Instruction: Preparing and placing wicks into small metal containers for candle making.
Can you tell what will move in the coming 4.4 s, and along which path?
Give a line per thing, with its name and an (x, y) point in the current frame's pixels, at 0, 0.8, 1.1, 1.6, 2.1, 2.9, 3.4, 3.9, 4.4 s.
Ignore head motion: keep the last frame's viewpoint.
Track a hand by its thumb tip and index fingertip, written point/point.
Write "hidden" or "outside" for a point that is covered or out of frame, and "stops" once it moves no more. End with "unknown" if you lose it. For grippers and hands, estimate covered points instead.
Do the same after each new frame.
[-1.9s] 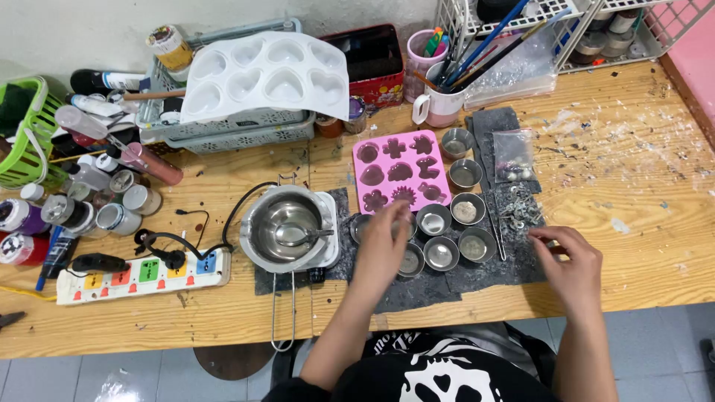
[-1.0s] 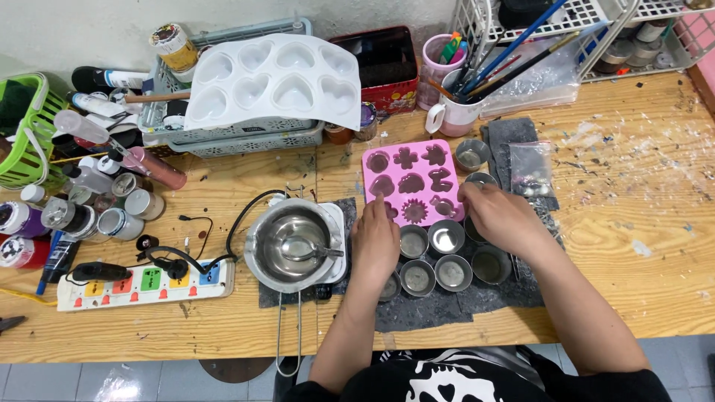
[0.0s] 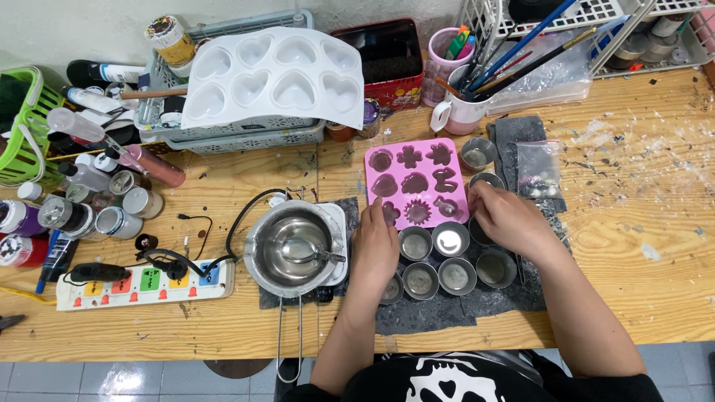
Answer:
steel melting pot with wire handle: (292, 247) (292, 247) (292, 247) (292, 247) (292, 247) (306, 245) (309, 247) (408, 196) (459, 182)
metal spoon: (313, 254) (313, 254) (313, 254) (313, 254) (313, 254) (314, 252) (328, 252) (459, 198) (510, 200)
left hand: (390, 226)/(376, 197) (415, 234)/(419, 205) (417, 237)/(422, 208) (431, 245)/(442, 223) (340, 309)/(355, 300) (309, 311)/(341, 314) (307, 320)/(340, 319) (384, 260)/(385, 275) (425, 244)/(409, 244)
right hand: (478, 205)/(475, 199) (479, 213)/(477, 206) (476, 214)/(474, 205) (483, 210)/(479, 201) (388, 280)/(375, 243) (344, 272)/(329, 254) (380, 270)/(360, 256) (517, 227)/(506, 218) (541, 225)/(534, 213)

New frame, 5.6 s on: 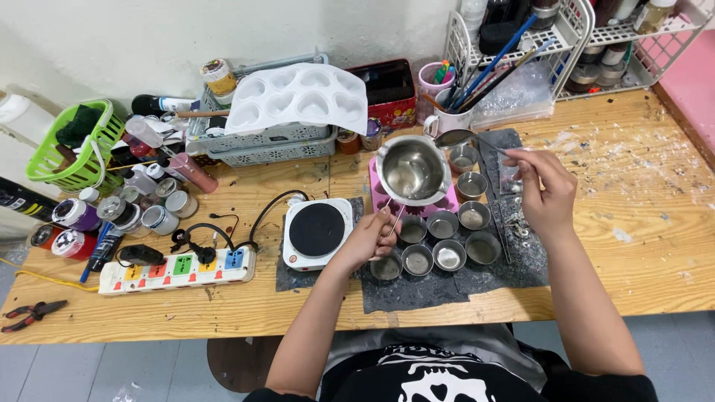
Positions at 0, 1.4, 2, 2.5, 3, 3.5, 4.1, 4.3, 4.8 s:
steel melting pot with wire handle: (412, 171) (299, 224) stops
metal spoon: (475, 138) (299, 195) (313, 199) (335, 187) (344, 187) (349, 193) (337, 203) (351, 174) (310, 179)
left hand: (387, 208)/(396, 232) (288, 273)/(309, 291) (289, 274)/(309, 291) (291, 274)/(312, 289) (298, 272)/(320, 284) (300, 271)/(324, 282) (303, 271)/(330, 279) (299, 272)/(329, 278) (313, 266)/(340, 273)
right hand: (520, 160)/(510, 150) (345, 206)/(305, 199) (343, 197)/(327, 190) (380, 187)/(368, 185) (390, 202)/(379, 197) (395, 210)/(387, 205) (380, 217)/(371, 211) (396, 186)/(393, 180) (334, 198)/(325, 186)

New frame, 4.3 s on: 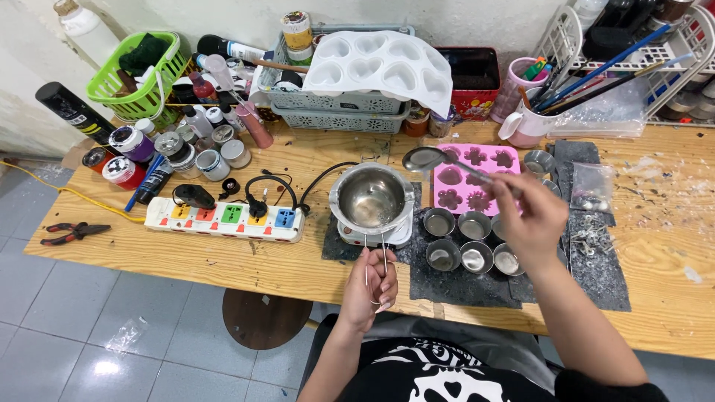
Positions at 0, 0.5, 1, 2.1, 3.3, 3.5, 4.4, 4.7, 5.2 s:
metal spoon: (447, 160) (408, 156) (368, 164) (374, 163) (387, 166) (417, 161) (369, 172) (365, 178) (364, 176)
left hand: (363, 249)/(393, 261) (378, 245)/(404, 258) (383, 245)/(411, 255) (385, 243)/(419, 249) (386, 243)/(413, 253) (385, 242)/(412, 254) (383, 244)/(408, 257) (376, 244)/(399, 259) (369, 247)/(389, 256)
right hand: (497, 182)/(494, 175) (428, 181)/(423, 166) (384, 201)/(376, 183) (384, 208)/(378, 185) (409, 203)/(404, 186) (431, 195)/(431, 181) (406, 192)/(395, 181) (409, 193)/(399, 183) (410, 181)/(400, 173)

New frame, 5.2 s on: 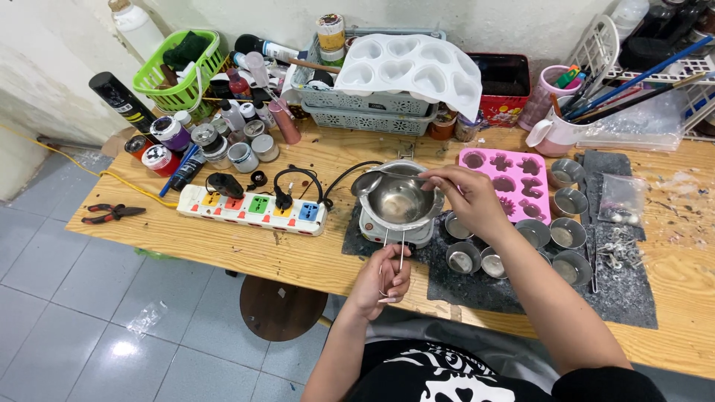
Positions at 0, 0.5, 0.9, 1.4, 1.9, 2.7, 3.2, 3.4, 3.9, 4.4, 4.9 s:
metal spoon: (388, 175) (422, 174) (406, 220) (420, 212) stops
small white candle wick: hidden hidden hidden hidden hidden hidden hidden hidden hidden (540, 293) (504, 304)
left hand: (388, 245)/(408, 255) (382, 246)/(405, 257) (372, 251)/(391, 250) (358, 255)/(370, 253) (354, 254)/(348, 241) (386, 261)/(367, 241) (506, 289)/(511, 280) (545, 317)/(550, 310) (546, 315)/(556, 316) (530, 295)/(540, 292) (500, 312)/(500, 305)
right hand: (434, 182)/(424, 174) (465, 181)/(457, 174) (460, 247)/(439, 233) (452, 229)/(447, 215) (561, 249)/(558, 235) (655, 293)/(653, 286) (628, 284)/(634, 276) (618, 278)/(634, 265) (623, 277)/(631, 274) (538, 307)/(542, 301) (513, 314)/(512, 295)

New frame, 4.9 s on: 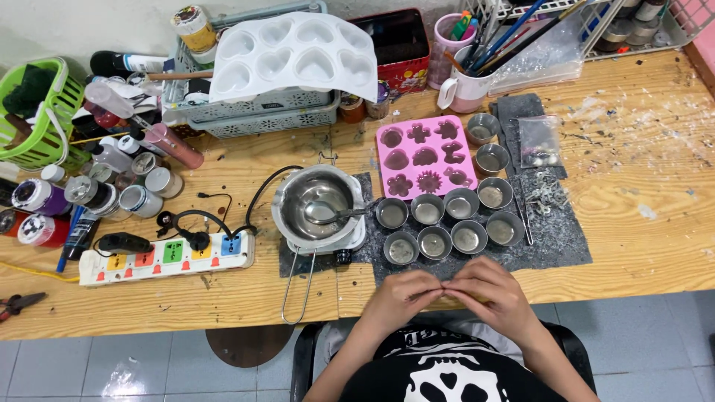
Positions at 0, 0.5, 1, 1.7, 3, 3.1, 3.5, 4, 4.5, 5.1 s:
small white candle wick: (442, 287) (445, 287) (444, 283) (467, 261) (533, 237) (534, 233) (521, 239) stops
left hand: (441, 295)/(440, 287) (439, 299)/(441, 288) (441, 290)/(439, 279) (404, 268)/(371, 242) (415, 268)/(407, 250) (426, 268)/(417, 247) (463, 260)/(451, 226) (469, 253)/(453, 215) stops
right hand: (452, 295)/(447, 277) (454, 299)/(452, 282) (457, 292)/(455, 283) (477, 270)/(478, 261) (536, 243)/(537, 237) (543, 240)/(544, 234) (532, 243)/(534, 242) stops

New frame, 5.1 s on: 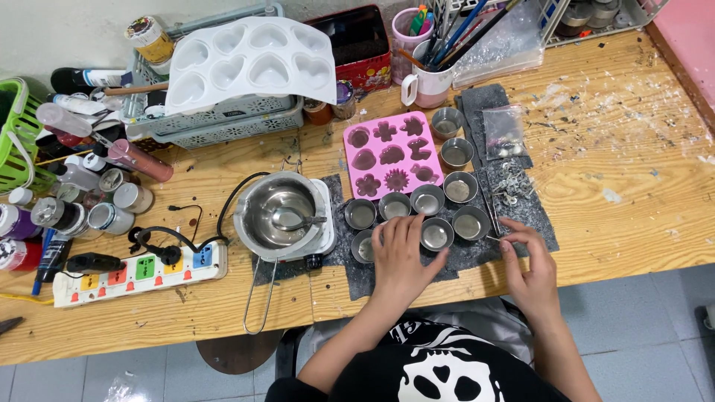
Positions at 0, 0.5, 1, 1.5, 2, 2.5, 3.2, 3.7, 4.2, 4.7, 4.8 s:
small white candle wick: (494, 239) (484, 214) hidden hidden hidden (454, 196) hidden hidden hidden hidden hidden
left hand: (444, 252)/(420, 214) (419, 215)/(417, 181) (420, 217)/(416, 184) (420, 213)/(419, 183) (422, 216)/(418, 182) (425, 218)/(419, 184) (425, 218)/(424, 194) stops
right hand: (503, 243)/(506, 238) (501, 218)/(500, 211) (457, 217)/(456, 208) (460, 218)/(460, 213) (462, 218)/(461, 210) (460, 202)/(462, 192) (465, 187)/(468, 179) (444, 204)/(437, 200) stops

